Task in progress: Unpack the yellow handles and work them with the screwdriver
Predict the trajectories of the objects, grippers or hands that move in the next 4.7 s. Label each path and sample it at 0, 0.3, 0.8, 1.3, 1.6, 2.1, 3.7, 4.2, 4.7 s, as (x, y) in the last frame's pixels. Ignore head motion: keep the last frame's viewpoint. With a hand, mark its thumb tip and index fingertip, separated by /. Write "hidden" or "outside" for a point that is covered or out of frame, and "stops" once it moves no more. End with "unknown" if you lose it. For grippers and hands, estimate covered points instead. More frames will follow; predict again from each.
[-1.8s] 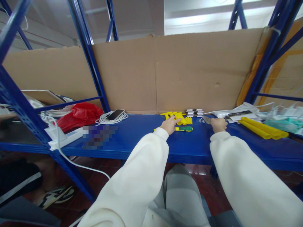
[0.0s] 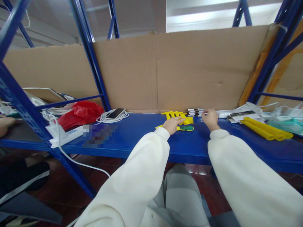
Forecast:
yellow blade guard strip: (184, 119) (185, 120) (186, 119) (191, 117) (192, 120) hidden hidden hidden hidden
yellow scraper handle: (158, 127) (158, 127) (158, 127) (158, 127) (158, 127) hidden hidden (164, 117) hidden
left hand: (175, 124)/(185, 119) (175, 124)/(185, 118) (176, 124)/(183, 120) (174, 124)/(180, 120) (174, 124)/(181, 120) (174, 123)/(177, 114) unknown
right hand: (203, 113)/(202, 112) (187, 117)/(181, 113) (187, 118)/(182, 117) (193, 117)/(195, 113) (194, 119)/(193, 119) (179, 115)/(179, 116) (190, 113)/(191, 112) stops

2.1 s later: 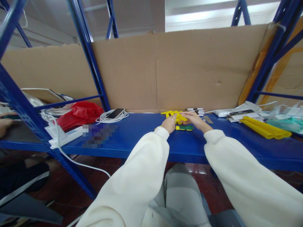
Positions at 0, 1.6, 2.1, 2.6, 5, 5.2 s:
right hand: (179, 115)/(178, 115) (190, 112)/(190, 111) stops

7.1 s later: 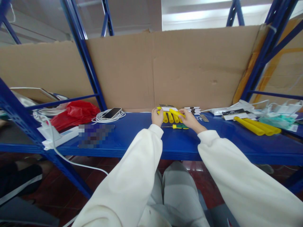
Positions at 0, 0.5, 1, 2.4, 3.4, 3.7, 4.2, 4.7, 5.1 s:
yellow scraper handle: (176, 113) (178, 114) (177, 121) (174, 118) (163, 115) (165, 119) (166, 118) (169, 121) (171, 121)
black and white packaging card: (168, 108) (171, 108) (170, 111) (169, 113) (173, 113) (176, 115) (184, 112) (191, 104) (191, 107)
yellow blade guard strip: (159, 108) (160, 108) (160, 107) hidden (149, 114) (149, 114) (150, 115) (153, 115) (156, 115)
left hand: (161, 110)/(161, 108) (173, 110)/(171, 109) (167, 110)/(167, 110) unknown
right hand: (178, 116)/(177, 111) (177, 115)/(176, 111) (175, 113)/(175, 110) (175, 112)/(181, 117) (180, 108)/(183, 114) (180, 108)/(184, 112) (188, 108)/(191, 109) (198, 102)/(198, 100) (197, 108)/(201, 102)

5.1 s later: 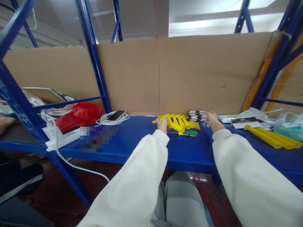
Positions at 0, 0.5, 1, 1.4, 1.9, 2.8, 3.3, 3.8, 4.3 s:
yellow scraper handle: (176, 127) (174, 129) (169, 135) (169, 137) (171, 137) stops
green and yellow screwdriver: (188, 133) (188, 133) (186, 132) (190, 123) (191, 124) (190, 124) (190, 124) (191, 124) (194, 122)
yellow blade guard strip: (160, 119) (164, 114) (166, 117) (167, 117) (168, 117) (168, 117) (168, 117) (168, 118) (173, 117)
left hand: (167, 120)/(160, 117) (169, 118)/(166, 115) (171, 120)/(172, 118) (172, 122)/(174, 119) (177, 126)/(177, 119) (177, 125)/(176, 119) (175, 126)/(174, 121) (175, 126)/(175, 121) (178, 128)/(180, 122)
right hand: (204, 113)/(208, 108) (185, 123)/(184, 123) (183, 134)/(182, 132) (187, 125)/(187, 124) (188, 126)/(188, 124) (188, 126)/(187, 124) (189, 126)/(188, 124) (189, 126)/(188, 123) (195, 124)/(193, 118)

